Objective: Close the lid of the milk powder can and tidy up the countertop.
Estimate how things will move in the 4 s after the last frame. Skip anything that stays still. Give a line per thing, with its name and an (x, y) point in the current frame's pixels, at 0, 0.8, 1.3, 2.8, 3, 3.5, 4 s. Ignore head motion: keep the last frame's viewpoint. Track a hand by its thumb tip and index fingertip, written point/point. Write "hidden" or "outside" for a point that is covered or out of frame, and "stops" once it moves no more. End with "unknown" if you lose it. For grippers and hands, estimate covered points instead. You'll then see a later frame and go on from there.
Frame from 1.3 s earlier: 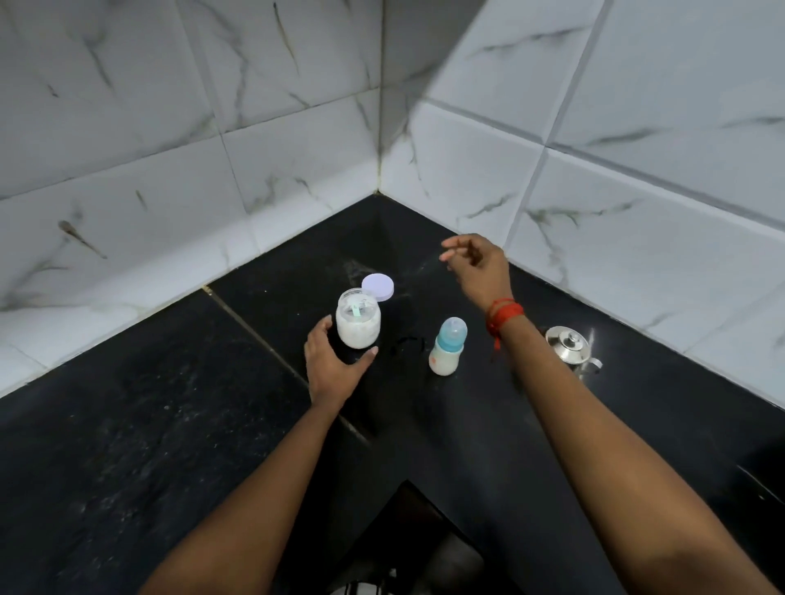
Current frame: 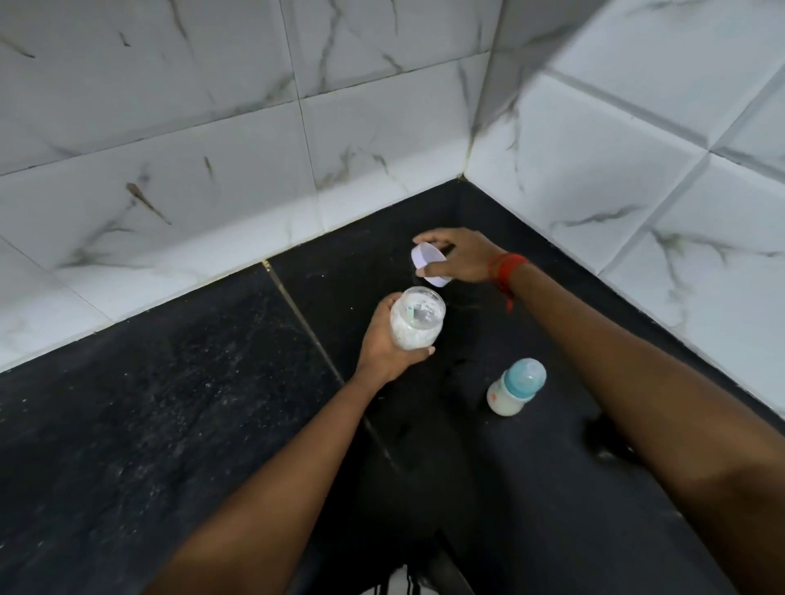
clear jar of milk powder: (416, 321) (425, 368) (434, 362) (434, 353) (426, 339) (411, 340) (418, 340)
lavender round lid: (430, 263) (437, 341) (454, 349) (432, 333) (424, 322) (413, 320) (413, 312)
left hand: (432, 356)/(404, 304) (451, 396)/(414, 333) (463, 393)/(424, 322) (468, 385)/(417, 321) (455, 367)/(412, 312) (442, 369)/(400, 315) (489, 355)/(484, 326)
right hand: (420, 274)/(416, 242) (435, 377)/(421, 313) (454, 390)/(428, 325) (425, 351)/(419, 308) (416, 337)/(413, 299) (404, 337)/(409, 289) (594, 327)/(602, 309)

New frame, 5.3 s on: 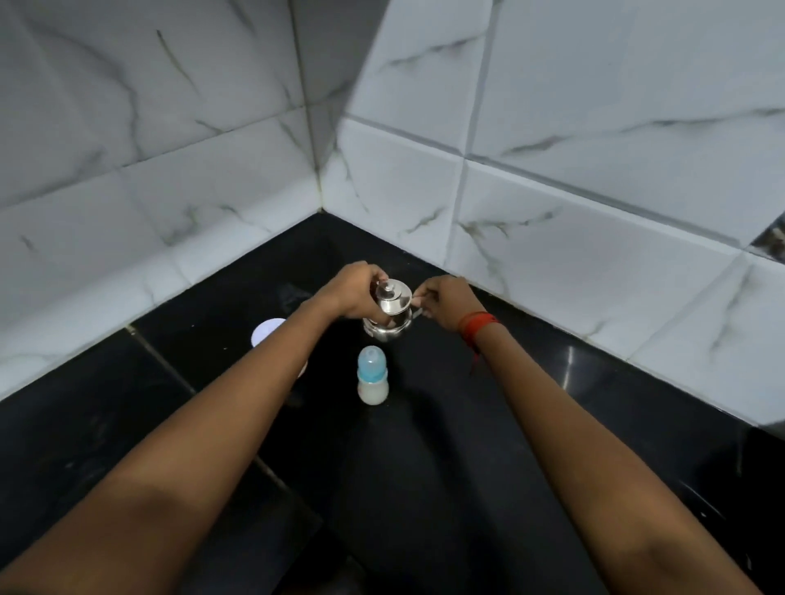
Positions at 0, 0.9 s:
small steel pot with lid and handle: (389, 309) (344, 337)
left hand: (388, 325)/(384, 286) (343, 349)/(337, 306)
right hand: (416, 304)/(418, 304) (361, 313)/(368, 300)

